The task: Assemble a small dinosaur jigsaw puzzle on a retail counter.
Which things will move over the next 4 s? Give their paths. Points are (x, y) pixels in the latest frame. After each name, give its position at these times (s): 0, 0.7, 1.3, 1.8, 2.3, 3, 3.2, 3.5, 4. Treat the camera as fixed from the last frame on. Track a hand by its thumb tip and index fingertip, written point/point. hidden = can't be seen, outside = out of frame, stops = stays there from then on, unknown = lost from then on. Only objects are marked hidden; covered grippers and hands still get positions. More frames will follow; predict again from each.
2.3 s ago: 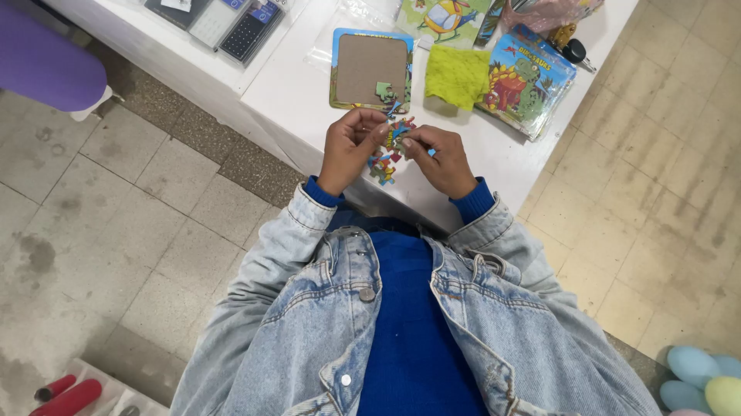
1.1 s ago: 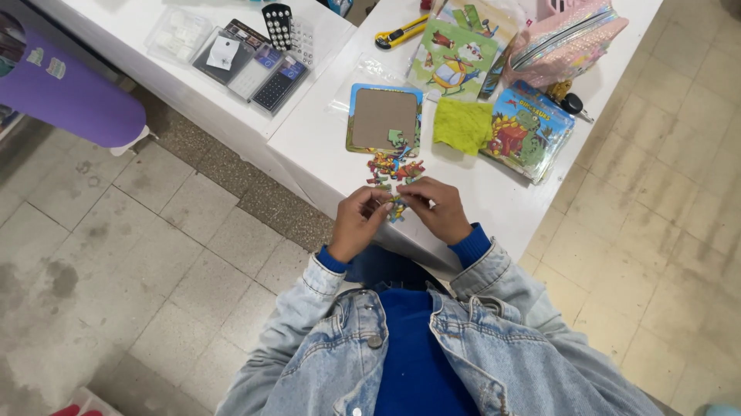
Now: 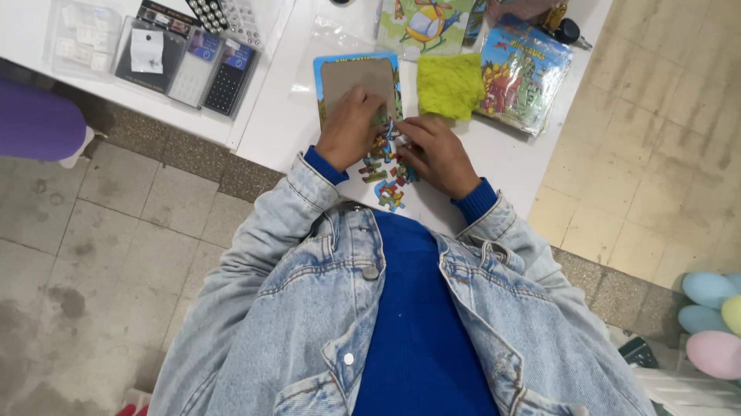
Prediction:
blue-bordered cardboard puzzle tray: (358, 95) (363, 118) (361, 110) (356, 105) (357, 111) (358, 112) (357, 114) (358, 121) (358, 121)
lime green cloth: (449, 84) (430, 100) (387, 86) (388, 76) (374, 90) (386, 113) (403, 115) (431, 93) (435, 102)
light green puzzle piece: (380, 118) hidden hidden hidden hidden hidden hidden (380, 164) (382, 164)
bunch of colorful puzzle pieces: (389, 165) (389, 165) (389, 165) (389, 165) (389, 165) (389, 165) (389, 165) (389, 165) (399, 182)
left hand: (382, 128)/(383, 104) (396, 173)/(402, 132) (391, 164)/(397, 130) (389, 168)/(395, 135) (388, 170)/(396, 142) (389, 172)/(395, 147) (389, 173)/(396, 143) (384, 178)/(381, 151) (381, 183)/(373, 161)
right hand: (399, 151)/(395, 123) (429, 114)/(417, 97) (396, 101)/(378, 87) (397, 93)/(383, 77) (388, 107)/(367, 93) (400, 128)/(383, 116) (412, 135)/(399, 112) (414, 139)/(406, 104) (392, 179)/(376, 148)

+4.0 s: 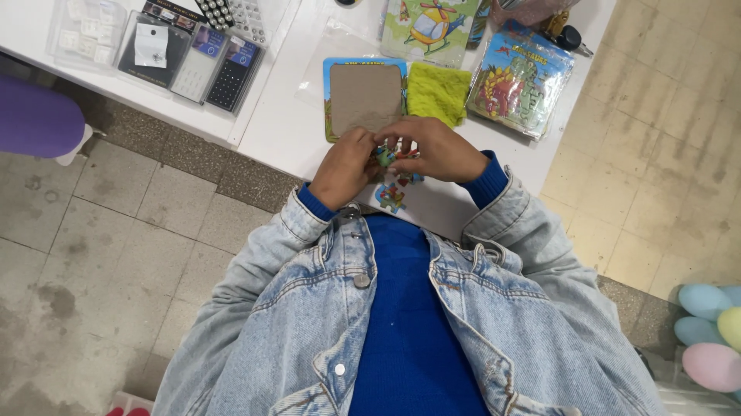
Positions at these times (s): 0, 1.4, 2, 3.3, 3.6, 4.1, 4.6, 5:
blue puzzle piece with yellow lettering: hidden (357, 121) (361, 124) (377, 106) (359, 85) (366, 75) (374, 81) (351, 83)
left hand: (381, 173)/(374, 150) (354, 117)/(361, 104) (360, 127)/(361, 124) (366, 136)/(367, 113) (370, 134)/(367, 109) (370, 137)/(368, 109) (369, 143)/(369, 116) (345, 110)/(347, 97)
right hand: (392, 168)/(378, 136) (398, 128)/(389, 115) (399, 134)/(390, 114) (390, 104)/(384, 97) (378, 82)/(376, 68) (385, 83)/(378, 66) (407, 39)/(408, 38) (399, 110)/(401, 100)

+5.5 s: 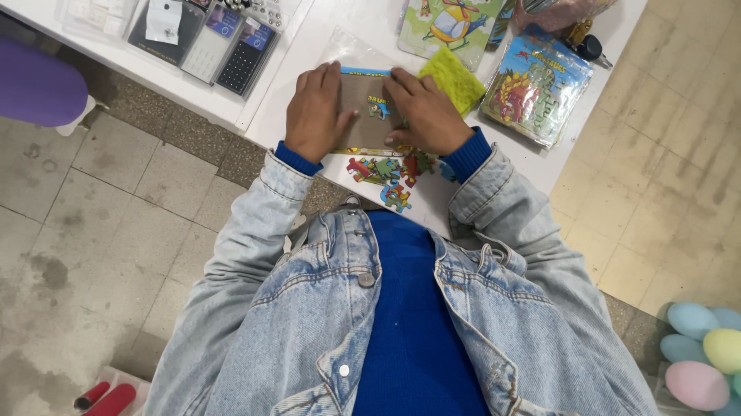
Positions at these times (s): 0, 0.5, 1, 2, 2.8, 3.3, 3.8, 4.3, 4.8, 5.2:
blue-bordered cardboard puzzle tray: (364, 112) (365, 110) (339, 102) (456, 157) (418, 145) (420, 145) (422, 152) stops
blue puzzle piece with yellow lettering: (379, 107) (379, 107) (379, 107) (379, 107) (379, 107) (456, 110) (467, 92) (476, 89) (481, 85) (487, 84)
bunch of colorful puzzle pieces: (393, 171) (393, 171) (393, 171) (387, 105) (396, 81) stops
left hand: (352, 112)/(335, 63) (356, 104)/(332, 65) (308, 64)/(303, 62) (405, 146)/(406, 110) (419, 185)/(422, 144) (414, 186)/(424, 139) (416, 195)/(423, 143) (415, 198)/(422, 141) (416, 195)/(422, 141) (418, 196)/(428, 144)
right hand: (395, 141)/(387, 77) (392, 142)/(391, 65) (416, 126)/(418, 93) (495, 160)/(500, 139) (449, 155)/(457, 133) (431, 162)/(436, 146) (430, 142)/(431, 132) (428, 142)/(430, 134) (430, 143)/(437, 139) (436, 145)/(441, 140)

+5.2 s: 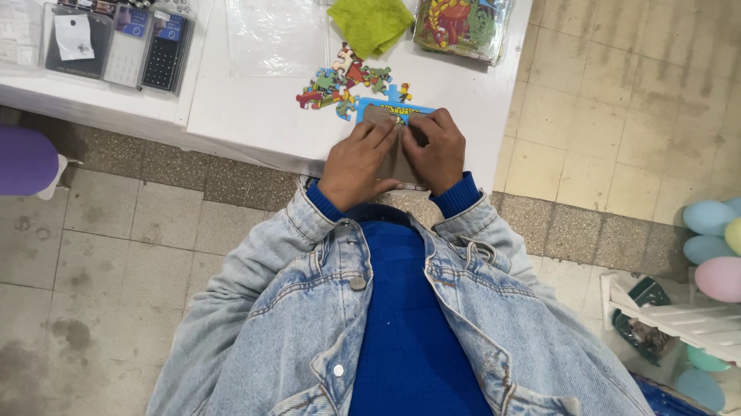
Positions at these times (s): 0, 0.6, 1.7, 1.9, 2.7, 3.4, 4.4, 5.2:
left hand: (398, 186)/(396, 129) (402, 187)/(400, 128) (399, 187)/(399, 128) (399, 187)/(399, 129) (400, 190)/(399, 131) (399, 178)/(396, 129) (393, 164)/(396, 136) (398, 163)/(397, 129)

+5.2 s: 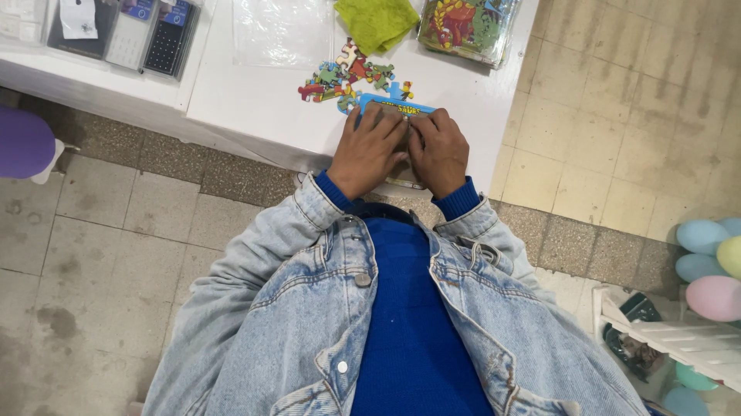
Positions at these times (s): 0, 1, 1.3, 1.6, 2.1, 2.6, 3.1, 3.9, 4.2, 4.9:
yellow, green and red puzzle piece: hidden (346, 90) (343, 96) (340, 101) (403, 138) (399, 131) (431, 136) (415, 147) (402, 144) (403, 143)
left hand: (405, 155)/(406, 121) (343, 112)/(345, 102) (339, 109)/(344, 86) (334, 108)/(345, 90) (388, 143)/(393, 122) (382, 138)/(383, 118) (390, 152)/(394, 142) (401, 148)/(407, 132) (393, 140)/(398, 134) (388, 138)/(398, 127)
right hand: (413, 129)/(412, 122) (382, 172)/(386, 154) (381, 173)/(386, 149) (391, 164)/(395, 141) (411, 146)/(412, 117) (412, 148)/(412, 123) (440, 139)/(433, 122) (427, 148)/(419, 130) (442, 136)/(439, 117) (409, 157)/(414, 131)

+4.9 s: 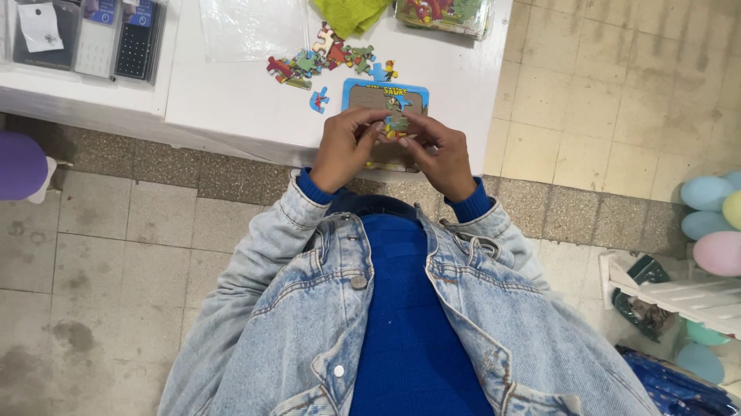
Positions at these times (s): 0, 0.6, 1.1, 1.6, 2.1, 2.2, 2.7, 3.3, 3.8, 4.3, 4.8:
yellow, green and red puzzle piece: (395, 127) (390, 132) (322, 94) hidden hidden hidden (307, 82) (307, 82) (307, 82) (307, 82) hidden
dark green puzzle piece: (365, 54) (365, 54) (365, 54) (370, 53) (388, 63) (392, 69) (397, 101) (382, 47) (373, 43) hidden hidden
bunch of colorful puzzle pieces: (320, 57) (320, 57) (320, 57) (320, 57) (320, 57) (320, 57) (320, 57) (320, 57) (320, 57) (297, 38) (301, 37)
left hand: (378, 124)/(388, 111) (370, 133)/(375, 119) (315, 95)/(309, 81) (322, 101)/(321, 88) (348, 110)/(350, 96) (350, 116)/(352, 97) (348, 120)/(350, 105) (308, 98)/(312, 88) (312, 86)/(299, 56) (302, 73)/(279, 46) (327, 85)/(326, 65)
right hand: (403, 141)/(405, 113) (398, 139)/(401, 125) (397, 87)/(394, 78) (367, 71)/(377, 46) (402, 60)/(397, 52) (407, 65)/(400, 58) (410, 88)/(404, 81) (397, 44)/(393, 37) (393, 46)/(389, 32) (365, 77)/(357, 53) (359, 54)/(349, 24)

